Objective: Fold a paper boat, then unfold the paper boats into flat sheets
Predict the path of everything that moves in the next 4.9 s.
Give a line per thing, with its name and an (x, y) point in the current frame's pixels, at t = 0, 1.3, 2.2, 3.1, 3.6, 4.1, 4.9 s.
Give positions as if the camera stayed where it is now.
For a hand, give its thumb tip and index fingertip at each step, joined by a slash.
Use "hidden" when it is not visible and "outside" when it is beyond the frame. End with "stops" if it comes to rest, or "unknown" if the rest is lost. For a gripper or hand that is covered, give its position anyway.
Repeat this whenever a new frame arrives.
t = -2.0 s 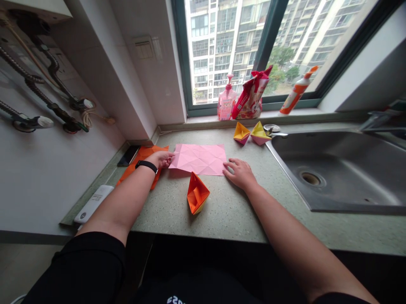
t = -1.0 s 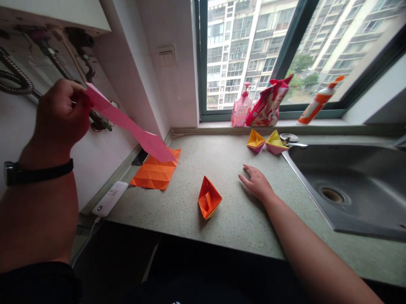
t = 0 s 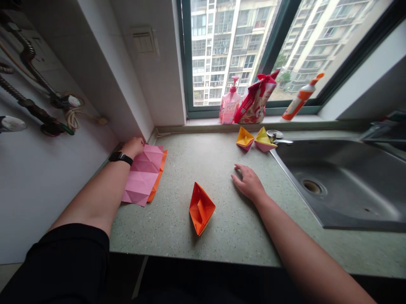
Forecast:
left hand: (143, 149)/(144, 147) (165, 168)/(163, 158) (145, 188)/(147, 173) (120, 201)/(134, 184) (136, 200)/(146, 191) unknown

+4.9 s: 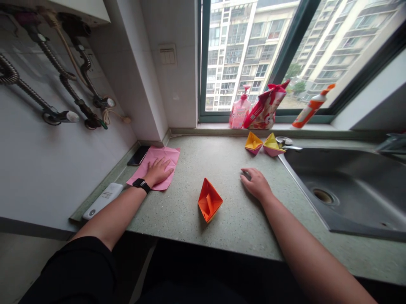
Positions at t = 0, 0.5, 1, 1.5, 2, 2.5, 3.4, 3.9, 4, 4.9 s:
orange origami boat paper: (209, 200) (209, 200) (209, 200) (209, 202) (208, 202) (209, 201) (194, 162) (199, 171) stops
orange paper boat: hidden hidden hidden (209, 211) (209, 212) (211, 209) (225, 202) stops
left hand: (172, 170)/(170, 161) (178, 170)/(178, 160) (204, 182)/(202, 180) (202, 183)/(206, 180) (203, 181)/(204, 182) (201, 182)/(202, 184) (180, 163)/(174, 163) (186, 169)/(184, 165) (186, 169)/(185, 165) (189, 172)/(190, 164)
right hand: (242, 175)/(240, 172) (242, 175)/(240, 171) (240, 174)/(238, 171) (209, 181)/(206, 179) (211, 185)/(206, 182) (213, 183)/(208, 180) (227, 177)/(222, 172) (223, 168)/(220, 166) (217, 167)/(215, 167) (211, 160)/(209, 162)

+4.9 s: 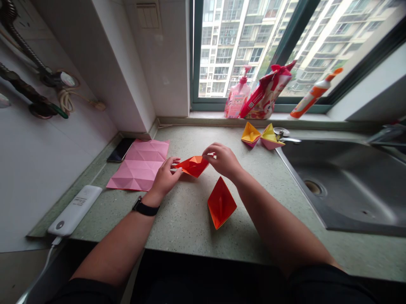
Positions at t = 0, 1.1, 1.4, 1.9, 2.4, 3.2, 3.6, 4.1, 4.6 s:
orange origami boat paper: (193, 166) (197, 164) (195, 164) (196, 164) (191, 163) (199, 160) (199, 159) (197, 157) (195, 159)
left hand: (180, 169)/(181, 160) (180, 170)/(184, 171) (179, 167)/(180, 167) (171, 158)/(167, 159) (167, 157)/(163, 156) (185, 170)/(182, 166) (184, 171)/(185, 165) (182, 170)/(184, 165) (180, 170)/(183, 165)
right hand: (205, 156)/(202, 158) (208, 144)/(210, 146) (208, 144)/(212, 146) (212, 143)/(215, 145) (211, 143)/(213, 145) (217, 140)/(219, 143) (219, 140)/(220, 142) (217, 140)/(219, 142) (214, 142)/(216, 144)

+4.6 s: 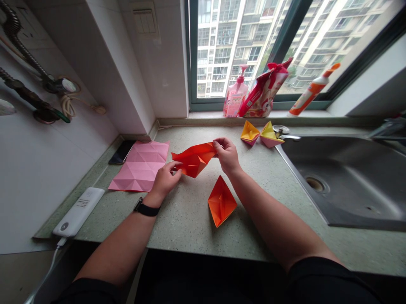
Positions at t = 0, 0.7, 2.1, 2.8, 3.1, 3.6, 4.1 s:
orange origami boat paper: (194, 159) (192, 157) (191, 152) (177, 153) (176, 154) (178, 151) (176, 147)
left hand: (180, 170)/(183, 165) (172, 161)/(174, 160) (182, 165)/(181, 164) (169, 157)/(177, 155) (176, 164)/(178, 160) (170, 159)/(171, 155) (170, 159)/(173, 152)
right hand: (212, 141)/(215, 143) (212, 146)/(215, 147) (218, 137)/(218, 135) (202, 153)/(202, 150) (196, 172)/(192, 168) (204, 150)/(205, 153) (202, 146)/(206, 148)

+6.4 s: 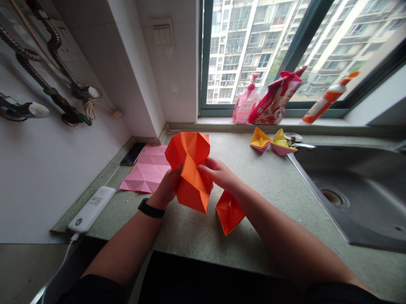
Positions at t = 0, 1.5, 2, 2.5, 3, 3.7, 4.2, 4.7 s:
orange origami boat paper: (190, 169) (194, 161) (190, 152) (194, 153) (195, 165) (196, 158) (194, 156) (187, 159)
left hand: (185, 166)/(190, 166) (185, 164)/(186, 167) (179, 163)/(187, 174) (187, 168)/(193, 167) (192, 174)/(194, 167) (197, 179)/(196, 159) (194, 179)/(172, 151) (175, 162)/(182, 156)
right hand: (195, 167)/(195, 164) (207, 157)/(205, 157) (199, 168)/(196, 154) (213, 157)/(208, 160) (206, 158)/(210, 147) (203, 167)/(200, 163) (194, 171)/(191, 171) (199, 167)/(193, 163)

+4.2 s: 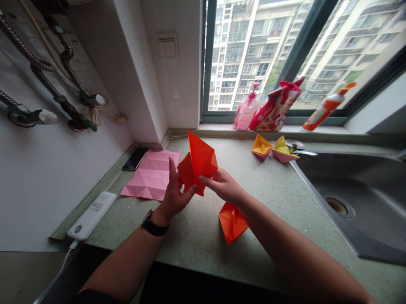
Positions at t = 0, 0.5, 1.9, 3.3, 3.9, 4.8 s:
orange origami boat paper: (197, 163) (190, 166) (207, 164) (211, 170) stops
left hand: (197, 186)/(175, 157) (178, 168)/(184, 162) (178, 164)/(183, 166) (200, 189)/(203, 180) (201, 191)/(205, 183) (201, 191)/(206, 184)
right hand: (198, 178)/(194, 177) (203, 174)/(196, 170) (233, 149)/(237, 152) (243, 182)/(239, 170) (255, 167)/(256, 161) (230, 152)/(229, 150)

